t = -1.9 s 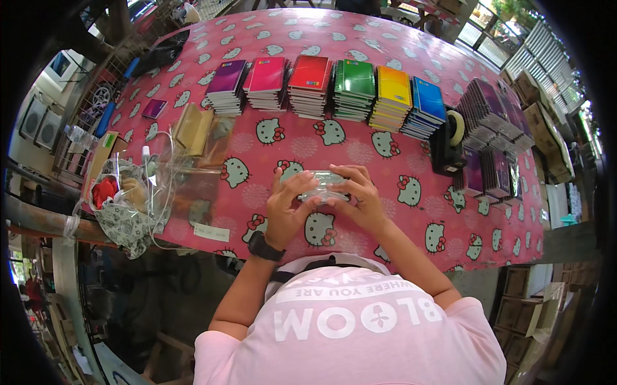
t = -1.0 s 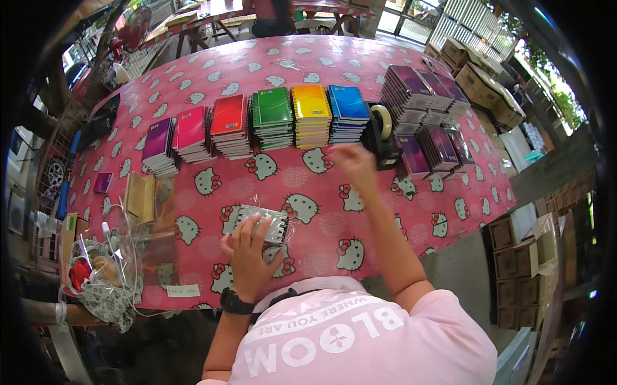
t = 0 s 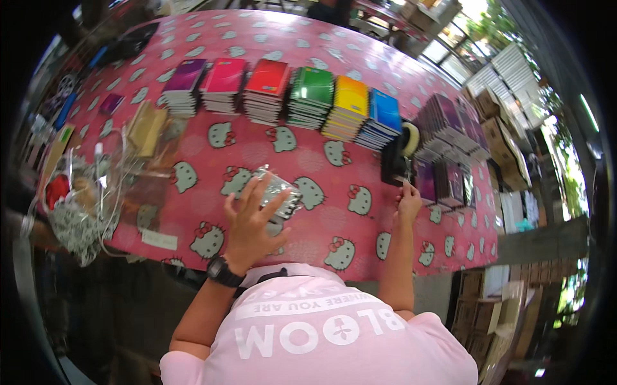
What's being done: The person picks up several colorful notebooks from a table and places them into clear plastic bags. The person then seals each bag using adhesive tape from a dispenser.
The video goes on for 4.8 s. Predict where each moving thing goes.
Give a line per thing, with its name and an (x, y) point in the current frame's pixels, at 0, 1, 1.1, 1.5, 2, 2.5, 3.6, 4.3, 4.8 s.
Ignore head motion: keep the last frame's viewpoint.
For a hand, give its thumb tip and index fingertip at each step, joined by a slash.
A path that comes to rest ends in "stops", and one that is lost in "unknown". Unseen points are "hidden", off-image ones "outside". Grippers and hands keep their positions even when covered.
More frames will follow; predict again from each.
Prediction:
plastic-wrapped notebook bundle: (275, 197) (280, 198) (284, 195) (279, 191) (298, 185) (300, 200) (297, 199) stops
left hand: (285, 230)/(290, 193) (285, 232)/(291, 188) (286, 227)/(279, 176) (277, 217)/(277, 165) (281, 214)/(242, 151) (281, 172)/(278, 141) (282, 221)/(280, 211) (260, 225)/(268, 189) (263, 235)/(293, 206)
right hand: (407, 179)/(404, 183) (274, 188)/(297, 170) (275, 180)/(283, 179) (292, 180)/(303, 183) (314, 212)/(313, 186) (330, 169)/(331, 161) (335, 225)/(318, 202) (324, 235)/(301, 219) (311, 241)/(289, 227)

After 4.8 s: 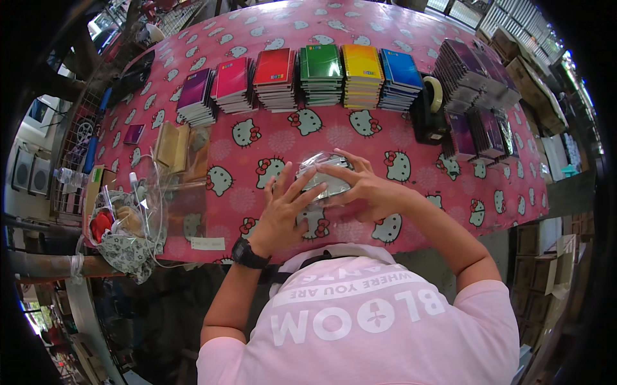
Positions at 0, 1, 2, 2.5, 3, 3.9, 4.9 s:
left hand: (303, 221)/(326, 187) (307, 222)/(326, 186) (320, 225)/(332, 186) (324, 226)/(339, 184) (330, 194)/(328, 176) (312, 179)/(308, 152) (322, 196)/(321, 190)
right hand: (352, 218)/(326, 208) (347, 192)/(324, 182) (440, 137)/(439, 141) (328, 176)/(346, 161) (350, 165)/(351, 152) (335, 182)/(320, 166) (333, 206)/(338, 188)

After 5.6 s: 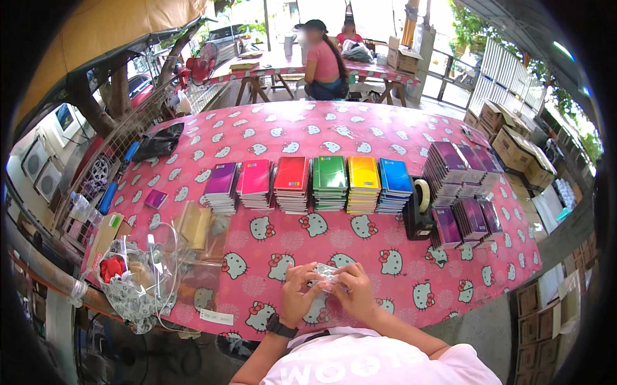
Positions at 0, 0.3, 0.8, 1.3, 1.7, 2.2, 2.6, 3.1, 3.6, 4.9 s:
plastic-wrapped notebook bundle: (326, 279) (328, 284) (330, 286) (333, 288) (332, 288) (334, 286) (335, 285) (336, 288) (333, 282) (444, 227)
left hand: (323, 284)/(319, 277) (323, 279)/(312, 264) (331, 312)/(334, 287) (339, 316)/(338, 282) (335, 314)/(339, 282) (335, 316)/(342, 282) (338, 313)/(351, 280) (339, 311)/(347, 280) (326, 299)/(336, 259) (216, 252)/(210, 246)
right hand: (329, 288)/(334, 283) (326, 281)/(334, 267) (334, 275)/(334, 250) (427, 214)/(430, 217) (417, 238)/(415, 241) (328, 281)/(348, 271) (331, 276)/(341, 268) (337, 279)/(345, 269) (343, 273)/(348, 269) (389, 247)/(386, 243)

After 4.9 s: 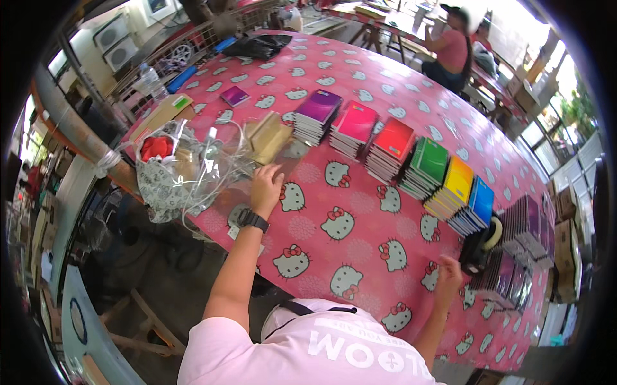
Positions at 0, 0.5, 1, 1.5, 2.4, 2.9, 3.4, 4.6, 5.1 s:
clear plastic sheet: hidden (249, 189) (334, 198) (358, 250) (421, 253) (434, 248) (402, 280) (366, 259) (367, 263)
clear plastic sheet: hidden (249, 189) (337, 198) (334, 227) (188, 159) (200, 146) (236, 158) hidden hidden
left hand: (281, 175)/(278, 166) (265, 165)/(262, 162) (315, 192)/(325, 188) (316, 199)/(326, 201) (151, 164)/(153, 165) (189, 156)/(182, 155) (377, 233)/(390, 234) (343, 265)/(345, 231) (309, 104)/(298, 97)
right hand: (442, 263)/(442, 257) (402, 263)/(400, 260) (381, 230)/(387, 212) (397, 226)/(400, 226) (458, 243)/(452, 250) (480, 239)/(473, 244) (464, 246)/(451, 249) (385, 259)/(399, 238) (400, 246)/(407, 233)

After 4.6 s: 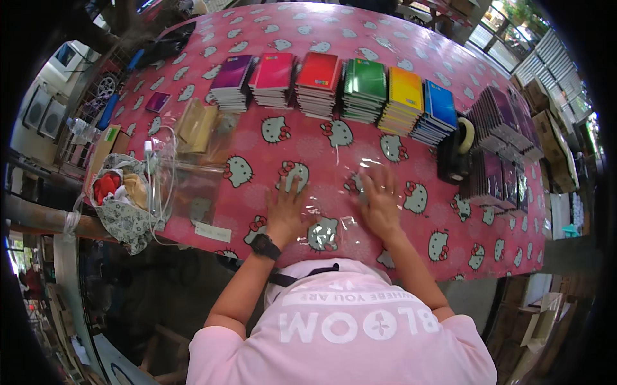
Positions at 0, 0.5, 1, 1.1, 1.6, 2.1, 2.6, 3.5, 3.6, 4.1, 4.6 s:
purple spiral notebook: (232, 72) (232, 72) (239, 70) (232, 74) (244, 161) (313, 189) (315, 193) (318, 186) (319, 185) hidden hidden
pink spiral notebook: (273, 70) (273, 70) (273, 70) (273, 70) (272, 71) (328, 181) (335, 187) (324, 174) (325, 173) hidden hidden
red spiral notebook: (318, 71) (318, 71) (318, 71) (318, 71) (318, 71) (318, 71) (316, 75) (330, 187) (330, 188) (333, 189) (332, 181)
green spiral notebook: (364, 78) (364, 78) (364, 78) (364, 78) (364, 78) (364, 78) (364, 78) (367, 77) (368, 78) (351, 120) (336, 187)
left hand: (318, 218)/(306, 183) (225, 74)/(212, 73) (249, 91)/(240, 72) (240, 95)/(235, 78) (242, 191)/(239, 169) (316, 188)/(319, 178) (325, 195)/(320, 186) (323, 188)/(323, 185) (324, 186)/(323, 185) (299, 169)/(323, 178) (328, 188)/(324, 182)
right hand: (358, 197)/(363, 171) (366, 179)/(368, 163) (361, 189)/(361, 176) (357, 183)/(354, 170) (275, 89)/(271, 86) (333, 155)/(334, 148) (320, 96)/(317, 89) (344, 102)/(345, 87) (347, 106)/(347, 92) (377, 127)/(386, 130) (389, 128)/(396, 116)

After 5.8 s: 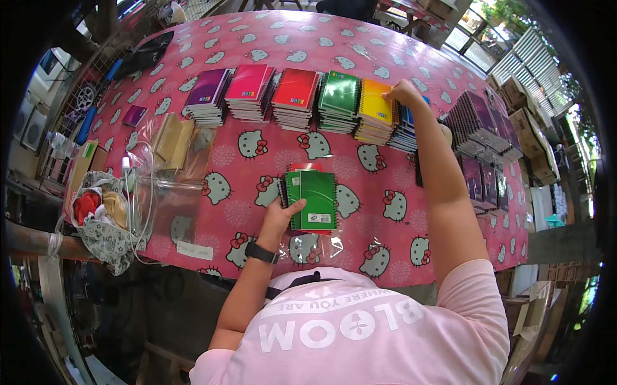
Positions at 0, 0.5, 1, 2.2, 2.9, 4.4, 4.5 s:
yellow spiral notebook: (377, 101) (378, 104) (372, 103) (304, 189) (300, 200) hidden hidden
blue spiral notebook: (410, 114) (410, 114) (410, 114) (417, 108) (317, 194) (326, 216) (325, 217)
left hand: (302, 200)/(299, 195) (300, 195)/(297, 192) (295, 195)/(296, 194) (300, 198)/(297, 195) (287, 183)/(303, 185) (320, 231)/(295, 187) (321, 231)/(296, 188)
right hand: (381, 95)/(393, 94) (377, 87)/(388, 80) (370, 96)/(389, 92) (401, 126)/(400, 109) (337, 198)/(346, 190) (328, 225)/(328, 183) (326, 225)/(329, 183)

